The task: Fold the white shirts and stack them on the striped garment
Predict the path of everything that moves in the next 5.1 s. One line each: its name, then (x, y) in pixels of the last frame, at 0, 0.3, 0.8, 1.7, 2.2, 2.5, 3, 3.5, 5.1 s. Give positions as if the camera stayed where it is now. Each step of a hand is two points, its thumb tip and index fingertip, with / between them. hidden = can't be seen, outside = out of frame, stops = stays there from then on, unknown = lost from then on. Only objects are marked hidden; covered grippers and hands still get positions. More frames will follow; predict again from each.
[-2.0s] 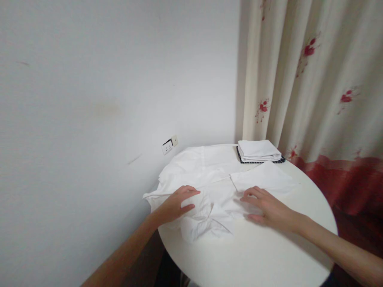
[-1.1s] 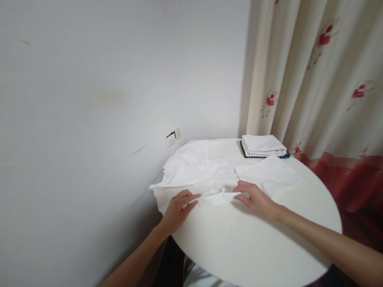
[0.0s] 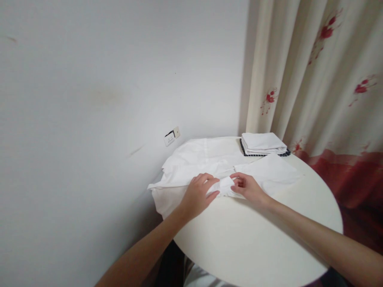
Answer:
white collared shirt: (214, 169) (215, 166) (215, 168) (215, 169) (214, 172) (216, 185) (218, 187) (218, 197) (218, 194)
left hand: (216, 191)/(218, 182) (226, 185)/(227, 188) (226, 189)/(227, 193) (229, 190)/(227, 189) (189, 206)/(193, 209) (190, 238)/(198, 241) (168, 239)/(187, 227) (159, 251)/(173, 234) (159, 206)/(166, 201)
right hand: (229, 189)/(229, 181) (230, 191)/(231, 186) (232, 190)/(229, 182) (228, 193)/(229, 194) (246, 194)/(240, 195) (255, 230)/(247, 233) (267, 224)/(257, 224) (269, 241)/(266, 241) (241, 141)/(243, 143)

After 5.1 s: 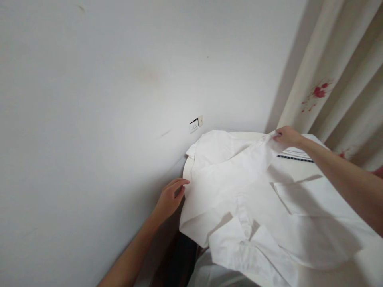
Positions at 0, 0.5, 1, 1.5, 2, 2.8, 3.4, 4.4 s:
left hand: (185, 187)/(191, 183) (187, 199)/(190, 189) (186, 230)/(183, 221) (180, 227)/(181, 228) (187, 214)/(187, 220) (188, 219)/(189, 230) (190, 182)/(194, 179) (217, 186)/(221, 175)
right hand: (276, 137)/(277, 140) (262, 134)/(262, 133) (257, 141)/(257, 138) (266, 146)/(263, 140) (254, 161)/(254, 160) (253, 163)/(255, 161) (254, 163)/(255, 162) (270, 162)/(265, 159)

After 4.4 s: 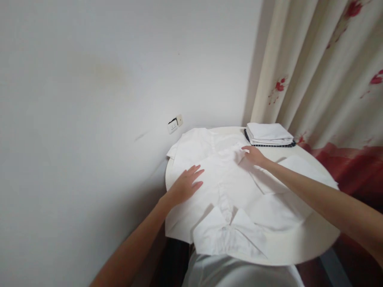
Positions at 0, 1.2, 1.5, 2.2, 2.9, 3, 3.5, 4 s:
left hand: (199, 184)/(203, 172) (212, 177)/(213, 175) unknown
right hand: (246, 153)/(242, 151) (263, 172)/(262, 175) (233, 187)/(231, 187) (280, 157)/(275, 160) (258, 187)/(250, 174) (264, 191)/(255, 178) (296, 218)/(272, 200) (301, 222)/(281, 199)

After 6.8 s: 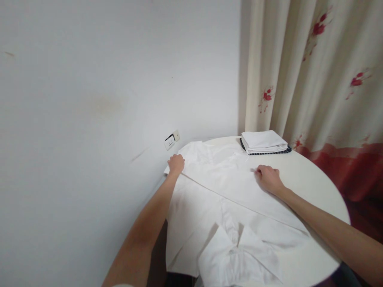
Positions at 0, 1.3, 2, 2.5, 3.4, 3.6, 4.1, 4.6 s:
left hand: (183, 160)/(182, 160) (204, 167)/(201, 161) (204, 168)/(200, 161) (204, 169)/(200, 162) (207, 174)/(206, 166) (205, 173)/(203, 166) (221, 192)/(223, 180) (197, 210)/(200, 196)
right hand: (257, 172)/(257, 174) (285, 214)/(271, 197) (262, 207)/(260, 189) (251, 184)/(254, 174) (242, 184)/(239, 173) (255, 181)/(253, 171) (247, 196)/(242, 183) (258, 194)/(252, 182)

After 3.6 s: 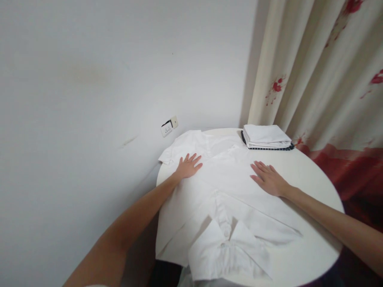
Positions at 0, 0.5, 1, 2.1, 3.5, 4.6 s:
left hand: (201, 164)/(200, 157) (217, 185)/(220, 173) (190, 201)/(195, 188) (200, 255)/(211, 242) (172, 247)/(174, 243) (201, 233)/(201, 211)
right hand: (252, 176)/(251, 166) (243, 191)/(239, 178) (254, 190)/(249, 178) (266, 263)/(248, 243) (282, 238)/(276, 235) (280, 222)/(282, 226)

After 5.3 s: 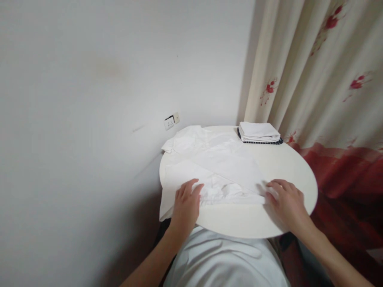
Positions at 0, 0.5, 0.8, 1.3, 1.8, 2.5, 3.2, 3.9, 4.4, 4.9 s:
white collared shirt: (212, 170) (213, 171) (212, 171) (209, 169) (211, 170) (211, 170) (214, 186) (212, 167) (211, 161) (210, 162)
left hand: (199, 196)/(206, 187) (220, 219)/(222, 196) (192, 220)/(203, 199) (169, 213)/(194, 199) (168, 218)/(182, 213) (163, 208)/(172, 203) (147, 229)/(156, 227) (171, 167)/(167, 175) (179, 160)/(176, 165) (177, 160)/(177, 161)
right hand: (268, 192)/(265, 187) (228, 211)/(222, 190) (238, 208)/(230, 188) (267, 199)/(256, 183) (264, 207)/(250, 199) (275, 200)/(262, 196) (306, 227)/(289, 217) (249, 158)/(258, 162) (239, 155)/(244, 160) (241, 155)/(241, 157)

